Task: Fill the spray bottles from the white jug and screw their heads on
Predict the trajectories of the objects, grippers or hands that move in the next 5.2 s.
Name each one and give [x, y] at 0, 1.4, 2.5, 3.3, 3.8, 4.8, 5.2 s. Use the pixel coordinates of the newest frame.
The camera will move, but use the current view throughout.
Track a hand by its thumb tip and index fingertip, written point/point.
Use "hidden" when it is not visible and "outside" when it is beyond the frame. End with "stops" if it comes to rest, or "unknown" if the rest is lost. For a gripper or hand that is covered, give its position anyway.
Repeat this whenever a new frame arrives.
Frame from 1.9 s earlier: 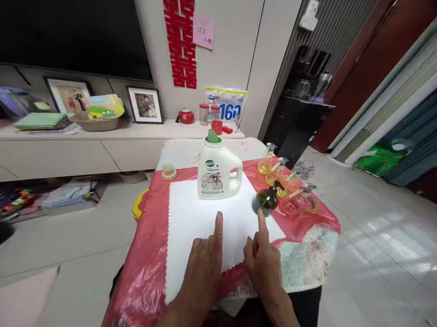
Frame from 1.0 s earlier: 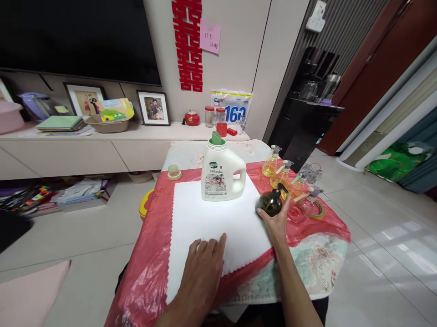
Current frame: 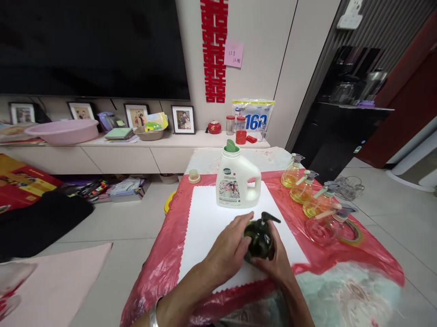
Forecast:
dark green round bottle: [258, 242] hidden [266, 234] [267, 152] [259, 147] [254, 144] [255, 143]
black pump head with tube: [265, 219] [262, 231] [204, 215] stops
left hand: [246, 239]/[254, 215] [275, 248]/[270, 235] [209, 216]/[209, 212] stops

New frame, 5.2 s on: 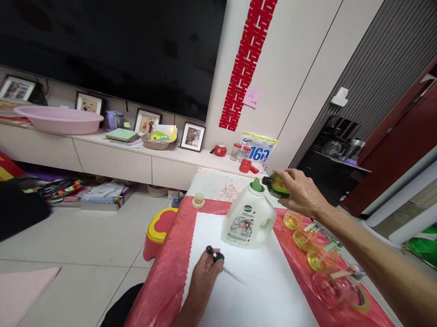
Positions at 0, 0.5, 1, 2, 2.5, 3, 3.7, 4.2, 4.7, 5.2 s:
dark green round bottle: [279, 185] [278, 184] [280, 183] [282, 181] [282, 181] [283, 180] [283, 178] [282, 178] [280, 177] [276, 176]
right hand: [284, 195]/[273, 173] [283, 193]/[272, 173] [286, 193]/[274, 172] [289, 191]/[275, 170] [290, 191]/[276, 169] [291, 189]/[276, 168] [293, 187]/[276, 168] [290, 186]/[275, 168] [290, 183]/[272, 169] [288, 181]/[267, 170]

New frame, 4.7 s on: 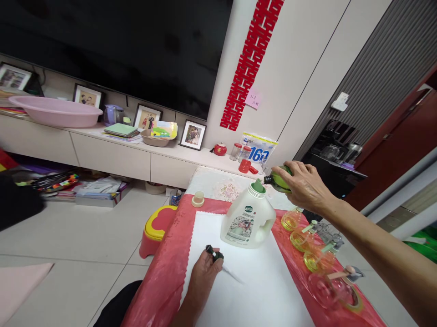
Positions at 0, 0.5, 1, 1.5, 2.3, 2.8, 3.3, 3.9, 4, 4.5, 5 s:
dark green round bottle: [281, 179] [278, 178] [276, 174] [271, 171] [285, 189] [279, 277] [255, 290] [243, 298] [243, 298] [240, 302] [241, 306]
black pump head with tube: [215, 253] [215, 254] [215, 255] [215, 255] [214, 255] [208, 245] [226, 261] [229, 272] [229, 272] [232, 271] [234, 277]
left hand: [224, 257]/[218, 251] [224, 258]/[218, 251] [224, 257]/[218, 251] [224, 258]/[218, 251] [224, 256]/[217, 250] [215, 245]/[211, 247] [233, 268]/[224, 256] [236, 288]/[231, 268] [237, 288]/[232, 268] [238, 290]/[232, 269] [240, 291]/[236, 271]
right hand: [291, 185]/[274, 171] [289, 183]/[269, 171] [288, 181]/[265, 172] [282, 180]/[261, 172] [290, 201]/[281, 176] [283, 294]/[276, 260] [262, 311]/[256, 269] [245, 321]/[246, 269] [244, 322]/[245, 269] outside/[245, 271] outside/[245, 272]

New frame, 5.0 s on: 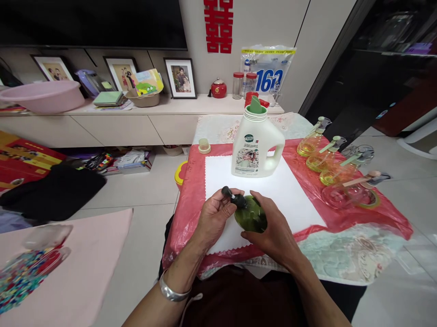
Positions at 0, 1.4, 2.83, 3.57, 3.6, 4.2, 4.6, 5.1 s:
dark green round bottle: [251, 214] [247, 216] [210, 128] [215, 136] stops
black pump head with tube: [233, 196] [233, 191] [193, 104] [214, 119] stops
clear pink spray bottle: [336, 196] [336, 196] [336, 196] [336, 196] [336, 196] [343, 193] [342, 197] [270, 219]
grey and pink trigger spray head: [377, 177] [377, 177] [377, 177] [377, 177] [377, 177] [375, 178] [384, 185] [308, 191]
left hand: [240, 205]/[238, 193] [238, 202]/[236, 190] [202, 112]/[198, 103] [215, 128]/[209, 120] [215, 128]/[209, 121] [216, 189]/[215, 183] [225, 209]/[224, 201] [263, 209]/[271, 197]

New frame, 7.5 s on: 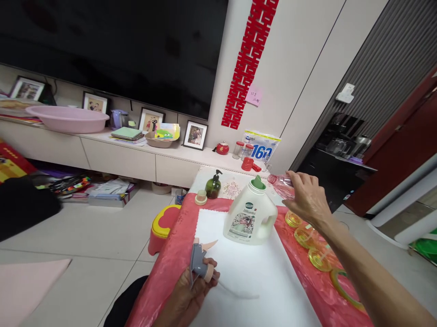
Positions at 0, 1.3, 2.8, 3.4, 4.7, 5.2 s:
clear pink spray bottle: [284, 185] [278, 179] [279, 179] [270, 273] [238, 303] [238, 302]
grey and pink trigger spray head: [200, 261] [204, 259] [203, 259] [184, 246] [209, 260] [216, 264]
left hand: [203, 277]/[206, 260] [207, 274]/[210, 262] [207, 271]/[208, 259] [191, 251]/[189, 249] [224, 274]/[218, 262] [225, 280]/[222, 269]
right hand: [289, 196]/[287, 175] [294, 183]/[276, 168] [295, 188]/[281, 169] [278, 286]/[269, 255] [237, 325]/[240, 272] [232, 326]/[241, 271]

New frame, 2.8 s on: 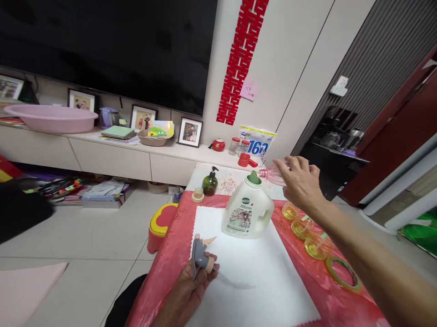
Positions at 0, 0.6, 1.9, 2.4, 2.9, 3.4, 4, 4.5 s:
clear pink spray bottle: [274, 174] [267, 265] [236, 294] [236, 294] [232, 295] [230, 296] [231, 298] [232, 303]
grey and pink trigger spray head: [201, 255] [180, 242] [205, 254] [212, 258] [214, 256] [213, 256] [219, 257] [219, 273]
left hand: [206, 267]/[206, 254] [188, 248]/[186, 246] [221, 269]/[216, 257] [222, 274]/[220, 263] [223, 274]/[220, 262] [225, 274]/[220, 262] [232, 274]/[225, 248] [233, 284]/[225, 264]
right hand: [290, 182]/[276, 163] [275, 276]/[266, 247] [236, 315]/[238, 265] [232, 317]/[239, 264] [227, 316]/[235, 265] [224, 317]/[233, 265] [224, 319]/[234, 266] [221, 324]/[232, 266]

